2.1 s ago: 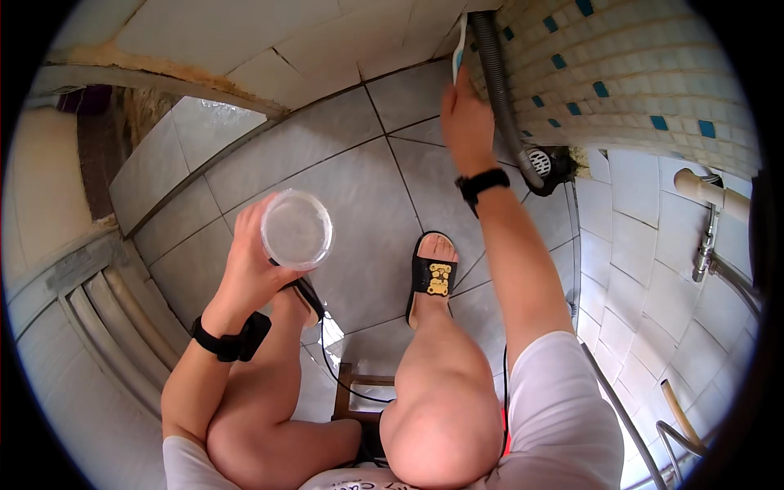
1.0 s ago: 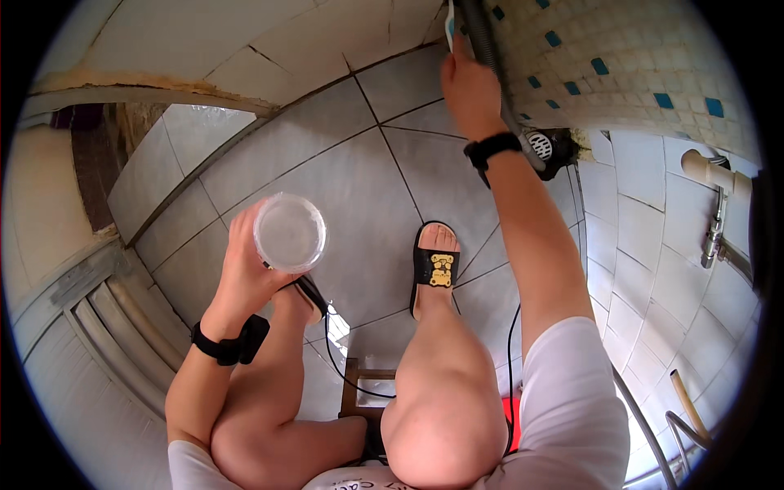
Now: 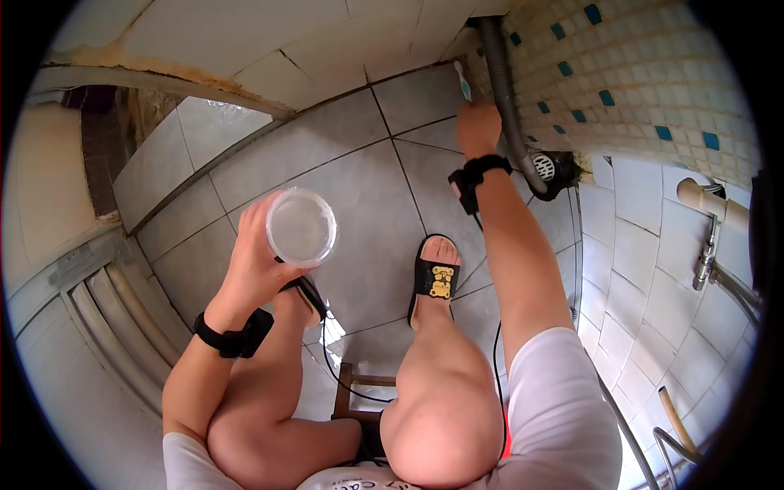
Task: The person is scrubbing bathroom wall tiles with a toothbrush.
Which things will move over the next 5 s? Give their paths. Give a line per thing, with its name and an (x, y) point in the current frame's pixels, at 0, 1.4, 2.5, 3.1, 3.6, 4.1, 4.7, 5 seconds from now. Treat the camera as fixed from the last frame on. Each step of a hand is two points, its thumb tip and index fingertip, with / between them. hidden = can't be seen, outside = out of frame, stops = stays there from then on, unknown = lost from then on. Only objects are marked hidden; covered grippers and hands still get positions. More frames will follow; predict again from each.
white and blue toothbrush: (466, 88) (480, 60) (478, 94) (485, 117) (485, 116) (479, 168) (492, 133) (481, 112)
right hand: (464, 101)/(467, 103) (478, 64)/(481, 66) (486, 117)/(476, 108) (486, 133)/(484, 138) (490, 132)/(487, 141) (485, 185)/(478, 188) (491, 147)/(490, 155) (484, 128)/(483, 137)

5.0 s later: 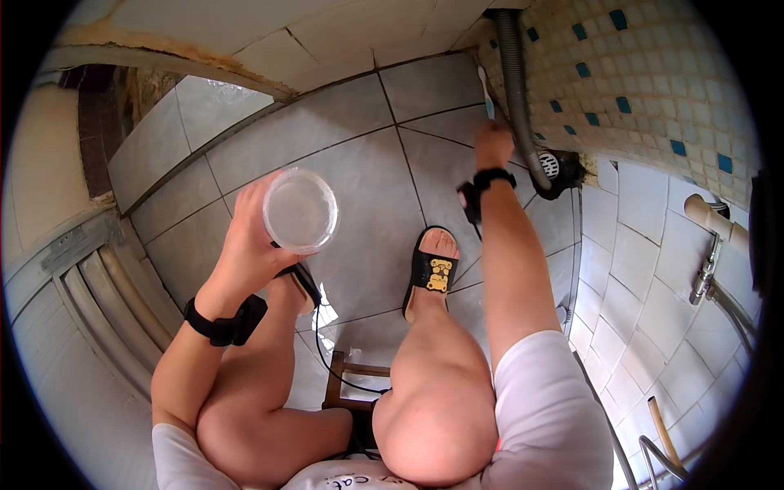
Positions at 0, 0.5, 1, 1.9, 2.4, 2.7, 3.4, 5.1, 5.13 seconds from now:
clear plastic cup: (300, 211) (301, 212) (300, 216) (297, 219) (286, 227) (291, 231) (307, 222) stops
white and blue toothbrush: (489, 104) (489, 97) (500, 119) (499, 90) (483, 87) (490, 92) (531, 183) (494, 127) (493, 137)
left hand: (310, 246)/(288, 173) (310, 248)/(290, 176) (308, 251)/(287, 178) (305, 253)/(285, 181) (301, 262)/(277, 189) (303, 266)/(280, 193) (306, 259)/(285, 189) (318, 258)/(296, 186) (318, 257)/(297, 186)
right hand: (492, 120)/(490, 130) (493, 111)/(490, 121) (502, 130)/(500, 141) (500, 100)/(496, 110) (490, 107)/(492, 114) (492, 113)/(495, 119) (507, 187)/(500, 191) (481, 139)/(468, 147) (484, 148)/(470, 156)

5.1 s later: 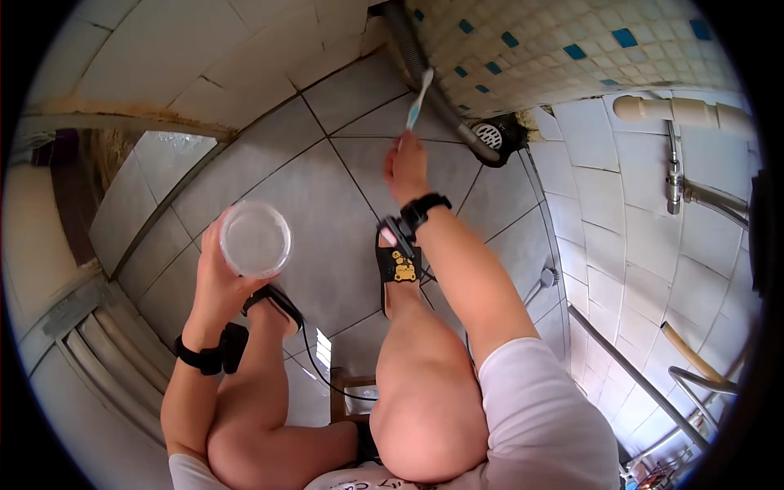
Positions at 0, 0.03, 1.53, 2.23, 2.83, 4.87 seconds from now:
clear plastic cup: (256, 240) (255, 241) (252, 240) (252, 240) (251, 241) (276, 227)
white and blue toothbrush: (414, 113) (416, 123) (375, 42) (414, 124) (421, 130) (506, 171)
left hand: (272, 270)/(239, 210) (272, 270)/(239, 209) (267, 267)/(236, 210) (264, 269)/(232, 206) (265, 269)/(234, 211) (289, 258)/(263, 196)
right hand: (406, 127)/(395, 139) (411, 135)/(399, 147) (366, 63)/(350, 77) (401, 133)/(392, 147) (413, 145)/(401, 152) (493, 179)/(491, 190)

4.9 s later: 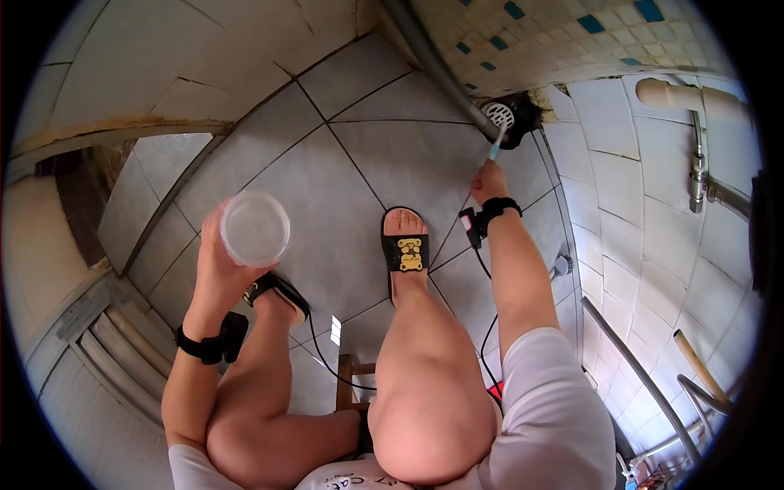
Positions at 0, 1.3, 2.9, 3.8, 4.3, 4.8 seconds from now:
clear plastic cup: (255, 229) (233, 241) (238, 238) (244, 242) (240, 244) (231, 250)
white and blue toothbrush: (495, 149) (424, 106) (456, 87) (510, 165) (458, 139) (434, 142)
left hand: (271, 259)/(238, 200) (248, 270)/(213, 214) (255, 268)/(219, 209) (257, 270)/(225, 212) (254, 270)/(220, 215) (250, 272)/(216, 217)
right hand: (481, 158)/(480, 170) (423, 121)/(423, 133) (479, 86)/(488, 84) (523, 177)/(526, 181) (449, 154)/(444, 156) (427, 156)/(421, 157)

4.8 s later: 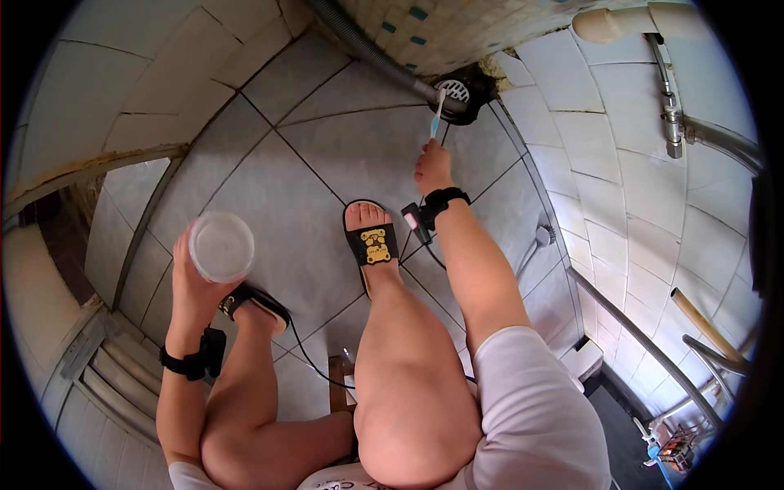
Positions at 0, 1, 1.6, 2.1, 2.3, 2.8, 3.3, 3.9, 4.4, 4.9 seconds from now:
clear plastic cup: (222, 247) (238, 237) (231, 239) (232, 239) (233, 236) (247, 226) (256, 214) (237, 230) (239, 231) (234, 235)
white and blue toothbrush: (435, 125) (375, 19) (353, 5) (399, 81) (417, 104) (339, 204) (329, 202) (458, 136) stops
left hand: (242, 268)/(205, 216) (250, 265)/(218, 210) (247, 268)/(213, 212) (247, 267)/(213, 212) (249, 264)/(216, 209) (255, 247)/(230, 192) (266, 239)/(232, 182) (253, 255)/(217, 202) (255, 253)/(220, 200) (249, 259)/(214, 207)
right hand: (429, 140)/(423, 141) (388, 42)/(388, 58) (358, 29)/(363, 36) (402, 99)/(400, 121) (419, 119)/(415, 133) (379, 194)/(380, 193) (371, 207)/(373, 208) (460, 150)/(453, 156) (450, 145)/(449, 145) (445, 154)/(449, 154)

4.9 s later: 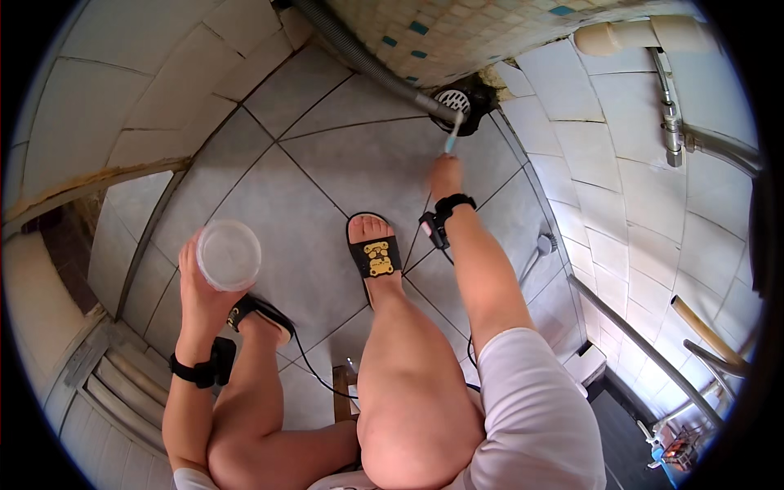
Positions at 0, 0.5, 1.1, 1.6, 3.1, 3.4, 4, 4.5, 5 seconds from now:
clear plastic cup: (229, 255) (240, 245) (245, 242) (237, 249) (234, 251) (227, 257) (225, 258) (221, 261) (219, 260)
white and blue toothbrush: (451, 141) (471, 132) (497, 134) (469, 123) (454, 128) (466, 126) (353, 92) (310, 54) (394, 92)
left hand: (245, 278)/(208, 228) (246, 277)/(210, 224) (259, 268)/(225, 215) (255, 271)/(222, 218) (241, 280)/(205, 229) (243, 280)/(208, 231) (241, 282)/(207, 231) (238, 285)/(203, 235) (235, 284)/(199, 233)
right hand: (435, 165)/(438, 164) (440, 160)/(441, 158) (478, 148)/(476, 148) (456, 141)/(450, 145) (420, 149)/(425, 148) (443, 146)/(445, 148) (341, 105)/(332, 125) (296, 68)/(279, 83) (392, 111)/(396, 121)

